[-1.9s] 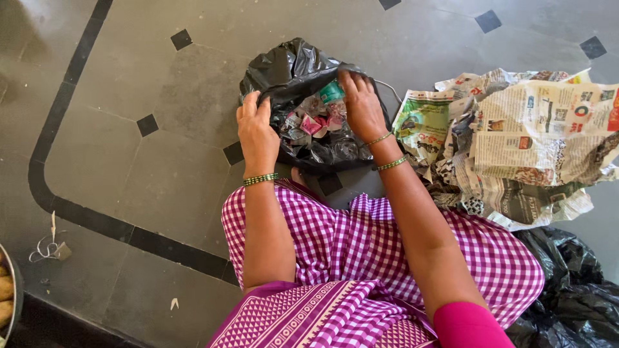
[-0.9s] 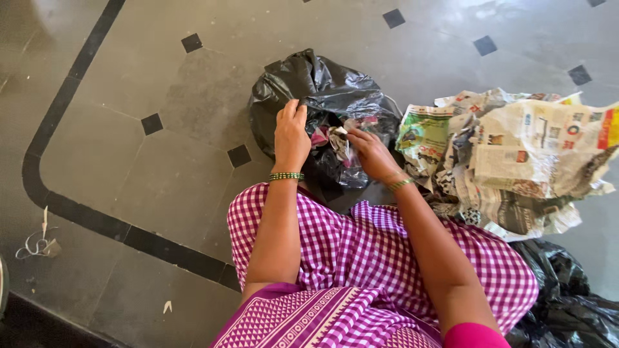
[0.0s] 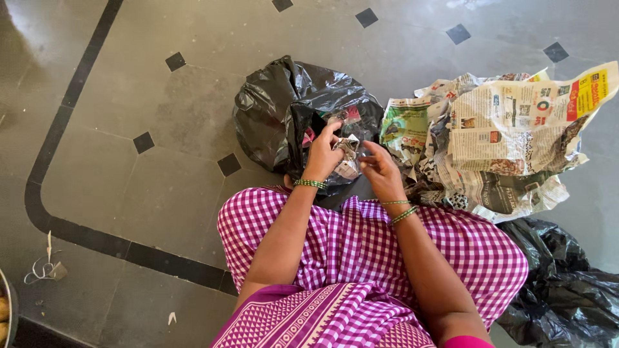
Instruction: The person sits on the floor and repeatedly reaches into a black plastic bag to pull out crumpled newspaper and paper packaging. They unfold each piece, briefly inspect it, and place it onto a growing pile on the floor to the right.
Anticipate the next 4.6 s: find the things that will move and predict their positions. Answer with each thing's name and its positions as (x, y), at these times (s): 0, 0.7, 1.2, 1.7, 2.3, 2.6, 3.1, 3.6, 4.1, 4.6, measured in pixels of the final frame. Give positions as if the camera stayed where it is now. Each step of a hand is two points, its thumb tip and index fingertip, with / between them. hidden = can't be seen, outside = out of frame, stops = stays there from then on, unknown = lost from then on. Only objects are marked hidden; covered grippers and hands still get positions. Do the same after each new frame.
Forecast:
small crumpled newspaper scrap: (347, 155) (349, 152) (362, 151) (360, 152) (354, 166) (356, 161) (354, 167) (355, 166) (363, 170) (353, 169)
left hand: (341, 149)/(339, 124) (342, 150)/(341, 132) (355, 157)/(352, 134) (355, 154)/(352, 130) (357, 157)/(353, 126) (350, 155)/(347, 121) (352, 163)/(354, 121) (349, 147)/(340, 120) (333, 132)/(328, 126) (304, 141)/(309, 135)
right hand: (363, 165)/(364, 145) (363, 158)/(365, 157) (376, 149)/(375, 143) (380, 150)/(379, 152) (361, 160)/(362, 153) (379, 151)/(380, 147) (360, 159)/(361, 153) (372, 153)/(373, 150) (372, 155)/(375, 147) (364, 154)/(366, 147)

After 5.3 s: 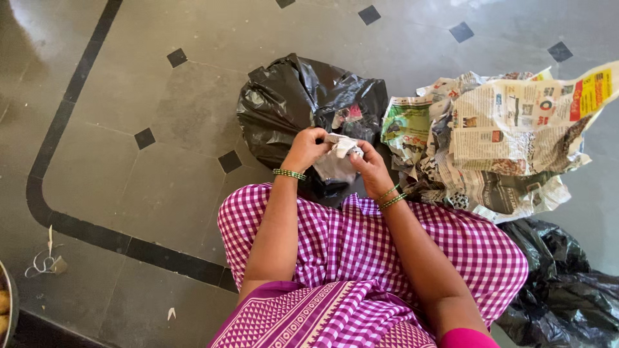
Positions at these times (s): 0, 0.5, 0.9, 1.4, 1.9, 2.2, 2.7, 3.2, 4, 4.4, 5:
black plastic bag of paper and packaging: (306, 112) (304, 113) (302, 112) (300, 112) (301, 111) (303, 111) (300, 115) (302, 117) (302, 111) (302, 106) (298, 101)
small crumpled newspaper scrap: (339, 159) (344, 170) (349, 162) (358, 156) (344, 147) (336, 154) (383, 132) (406, 115) (398, 116) stops
left hand: (333, 147)/(328, 145) (345, 149)/(335, 146) (341, 144)/(322, 147) (339, 142)/(320, 146) (331, 134)/(314, 143) (325, 130)/(309, 142) (317, 125)/(311, 132) (311, 127)/(307, 122) (291, 129)/(294, 105) (280, 125)/(278, 89) (277, 122)/(272, 84)
right hand: (353, 153)/(350, 144) (364, 149)/(361, 150) (386, 141)/(380, 148) (391, 143)/(393, 139) (354, 161)/(377, 129) (355, 159)/(357, 143) (412, 134)/(414, 127) (418, 122)/(416, 106) (346, 148)/(334, 138) (340, 102)/(338, 77) (315, 134)/(306, 125)

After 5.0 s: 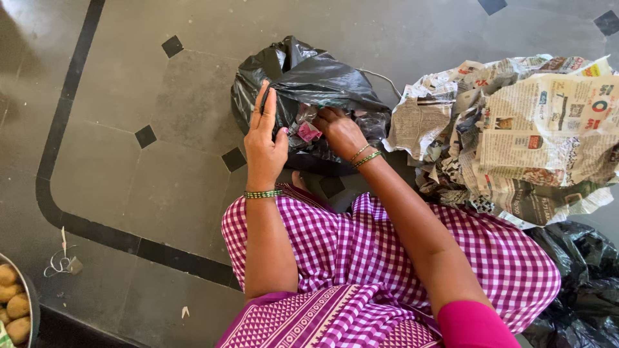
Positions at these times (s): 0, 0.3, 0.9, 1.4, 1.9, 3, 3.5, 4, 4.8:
black plastic bag of paper and packaging: (305, 99) (306, 100) (291, 100) (308, 119) (316, 114) (320, 118) (316, 117) stops
newspaper piece with dark picture and blue stripe: hidden hidden hidden (345, 127) (397, 143) (372, 155) (382, 156) (374, 160) (378, 152)
left hand: (280, 128)/(270, 87) (286, 130)/(280, 88) (291, 131)/(287, 89) (297, 131)/(296, 93) (323, 141)/(328, 113) (349, 146)/(349, 144) (345, 145)/(348, 139) (348, 147)/(347, 137) (356, 140)/(349, 138)
right hand: (326, 130)/(315, 120) (314, 118)/(313, 109) (308, 103)/(310, 94) (352, 130)/(354, 125) (432, 147)/(430, 144) (396, 154)/(430, 131) (414, 154)/(440, 123) (408, 151)/(414, 150) (408, 150)/(414, 146)

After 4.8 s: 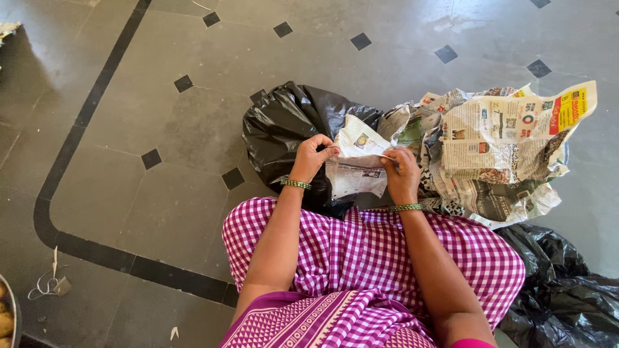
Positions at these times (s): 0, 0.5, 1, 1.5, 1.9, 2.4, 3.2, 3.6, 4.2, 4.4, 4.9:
newspaper piece with dark picture and blue stripe: (358, 159) (358, 160) (361, 164) (361, 167) (356, 166) (365, 172) (354, 177) (355, 177) (359, 177) (359, 176) (370, 167)
left hand: (339, 149)/(333, 148) (339, 149)/(333, 148) (351, 170)/(350, 131) (345, 161)/(344, 153) (340, 157)/(340, 152) (336, 152)/(333, 149) (344, 160)/(345, 158) (342, 159)/(343, 158) (334, 155)/(333, 156) (334, 154)/(333, 156) (331, 153)/(327, 144)
right hand: (383, 158)/(387, 155) (381, 161)/(383, 149) (384, 159)/(385, 150) (383, 159)/(384, 156) (381, 163)/(385, 157) (394, 160)/(399, 158) (368, 171)/(371, 165) (370, 172)/(371, 167) (377, 170)/(377, 166) (381, 169)/(378, 166) (399, 163)/(398, 160)

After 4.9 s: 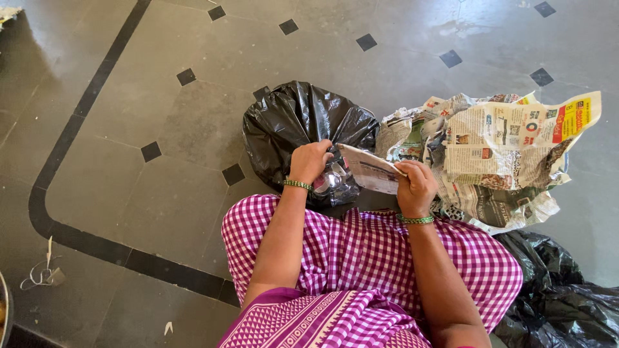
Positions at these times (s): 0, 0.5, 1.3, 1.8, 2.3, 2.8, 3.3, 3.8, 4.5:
newspaper piece with dark picture and blue stripe: (371, 169) (363, 161) (358, 173) (359, 166) (356, 173) (353, 174) (384, 174) (460, 96) (410, 131)
left hand: (332, 155)/(329, 145) (353, 174)/(358, 148) (339, 161)/(339, 164) (351, 174)/(353, 160) (334, 161)/(338, 161) (322, 153)/(325, 155) (326, 152)/(320, 154) (327, 153)/(321, 153) (324, 148)/(321, 149)
right hand: (400, 167)/(400, 164) (372, 173)/(368, 170) (377, 178)/(371, 175) (367, 180)/(361, 173) (374, 181)/(367, 176) (362, 187)/(359, 184) (415, 161)/(410, 163) (423, 155)/(431, 136) (385, 162)/(391, 155)

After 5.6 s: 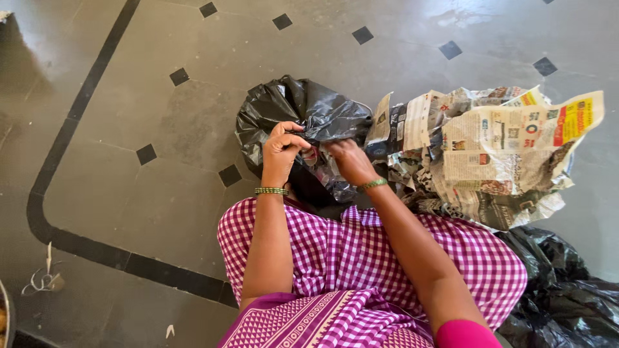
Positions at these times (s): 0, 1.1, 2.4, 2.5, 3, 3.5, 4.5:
black plastic bag of paper and packaging: (304, 133) (304, 135) (304, 144) (304, 144) (305, 147) (304, 143) (303, 140)
newspaper scrap with black bars of print: hidden (349, 146) (358, 161) (359, 160) (364, 189) (358, 185) (352, 182)
left hand: (301, 145)/(306, 143) (305, 145)/(304, 133) (334, 153)/(322, 156) (334, 153)/(323, 156) (346, 171)/(336, 163) (335, 155)/(320, 156) (324, 147)/(314, 150)
right hand: (339, 156)/(328, 147) (364, 158)/(365, 144) (376, 179)/(375, 173) (379, 175)/(380, 171) (378, 173)/(383, 158) (384, 172)/(389, 167) (377, 180)/(380, 174)

